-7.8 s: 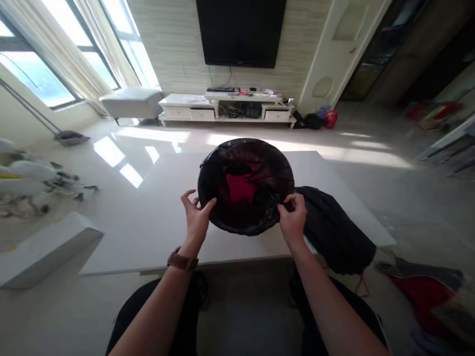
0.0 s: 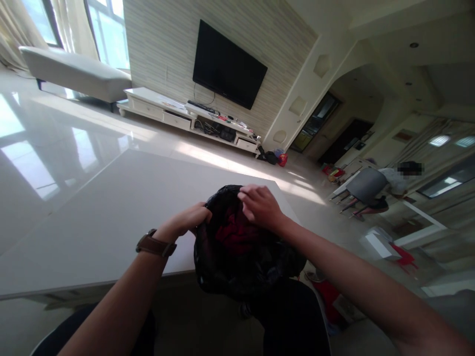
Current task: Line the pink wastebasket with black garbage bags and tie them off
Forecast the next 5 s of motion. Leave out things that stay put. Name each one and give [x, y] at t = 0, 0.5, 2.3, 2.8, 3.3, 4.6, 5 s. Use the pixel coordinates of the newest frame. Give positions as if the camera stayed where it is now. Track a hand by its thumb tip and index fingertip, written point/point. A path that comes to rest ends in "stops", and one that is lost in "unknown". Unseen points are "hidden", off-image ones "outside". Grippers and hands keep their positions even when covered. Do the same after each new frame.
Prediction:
pink wastebasket: [243, 240] [239, 260] [242, 262] [249, 261] [249, 247] [228, 204] [226, 207]
black garbage bag liner with red drawstring: [244, 242] [240, 265] [243, 267] [250, 266] [251, 251] [228, 204] [225, 208]
left hand: [208, 223]/[212, 218] [207, 228]/[214, 224] [211, 230]/[222, 224] [217, 231]/[235, 220] [214, 223]/[225, 217] [187, 196]/[188, 196] [199, 211]/[198, 214]
right hand: [243, 204]/[235, 196] [245, 212]/[244, 212] unknown

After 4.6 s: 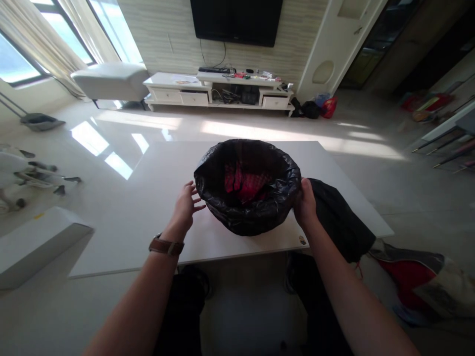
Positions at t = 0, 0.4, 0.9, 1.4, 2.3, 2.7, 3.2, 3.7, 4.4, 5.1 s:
pink wastebasket: [247, 188] [247, 190] [243, 185] [243, 187] [243, 187] [243, 187] [242, 181] [247, 182] [226, 184] [235, 186]
black garbage bag liner with red drawstring: [248, 188] [246, 191] [242, 184] [242, 188] [243, 188] [242, 188] [241, 182] [247, 183] [226, 183] [236, 186]
left hand: [196, 184]/[201, 183] [216, 199]/[216, 202] [210, 204]/[204, 198] [211, 196]/[213, 195] [205, 191]/[208, 188] [203, 188]/[206, 184] [209, 193]/[212, 191] unknown
right hand: [302, 179]/[294, 181] [284, 190]/[279, 193] [285, 200]/[291, 199] [280, 195]/[276, 195] [302, 191]/[300, 189] [281, 208]/[278, 190] [282, 199]/[279, 198] [285, 203]/[289, 184] [280, 197]/[281, 185] [275, 193]/[271, 188]

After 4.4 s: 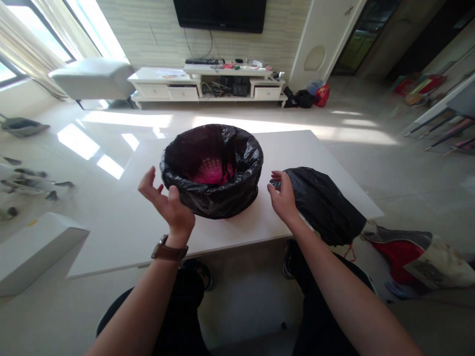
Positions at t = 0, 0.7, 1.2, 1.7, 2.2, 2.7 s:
pink wastebasket: [213, 175] [225, 178] [226, 178] [226, 178] [227, 178] [240, 160]
black garbage bag liner with red drawstring: [212, 174] [226, 178] [228, 182] [225, 180] [228, 180] [241, 159]
left hand: [177, 188]/[157, 169] [175, 177]/[182, 181] unknown
right hand: [269, 186]/[270, 174] [265, 182]/[262, 178] [260, 188]/[256, 189] [261, 189]/[259, 192] [265, 167]/[272, 171] [280, 176]/[287, 175]

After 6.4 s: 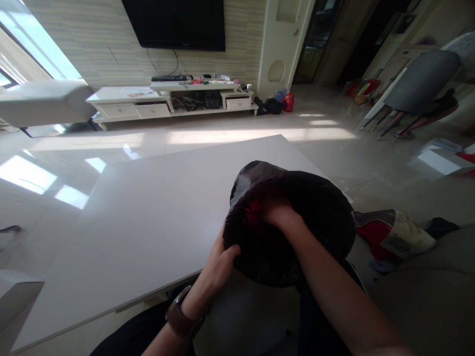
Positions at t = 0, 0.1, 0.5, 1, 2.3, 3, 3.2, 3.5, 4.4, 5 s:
pink wastebasket: hidden [276, 218] [226, 190] [221, 184] [205, 185] stops
black garbage bag liner with red drawstring: hidden [281, 220] [228, 189] [225, 184] [210, 184] [209, 186] [208, 186] [208, 186] [205, 185] [203, 185]

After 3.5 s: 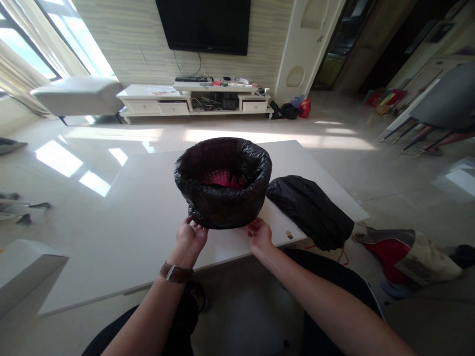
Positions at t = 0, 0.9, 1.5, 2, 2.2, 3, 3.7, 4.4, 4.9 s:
left hand: [194, 217]/[194, 214] [194, 217]/[187, 209] [217, 233]/[210, 222] unknown

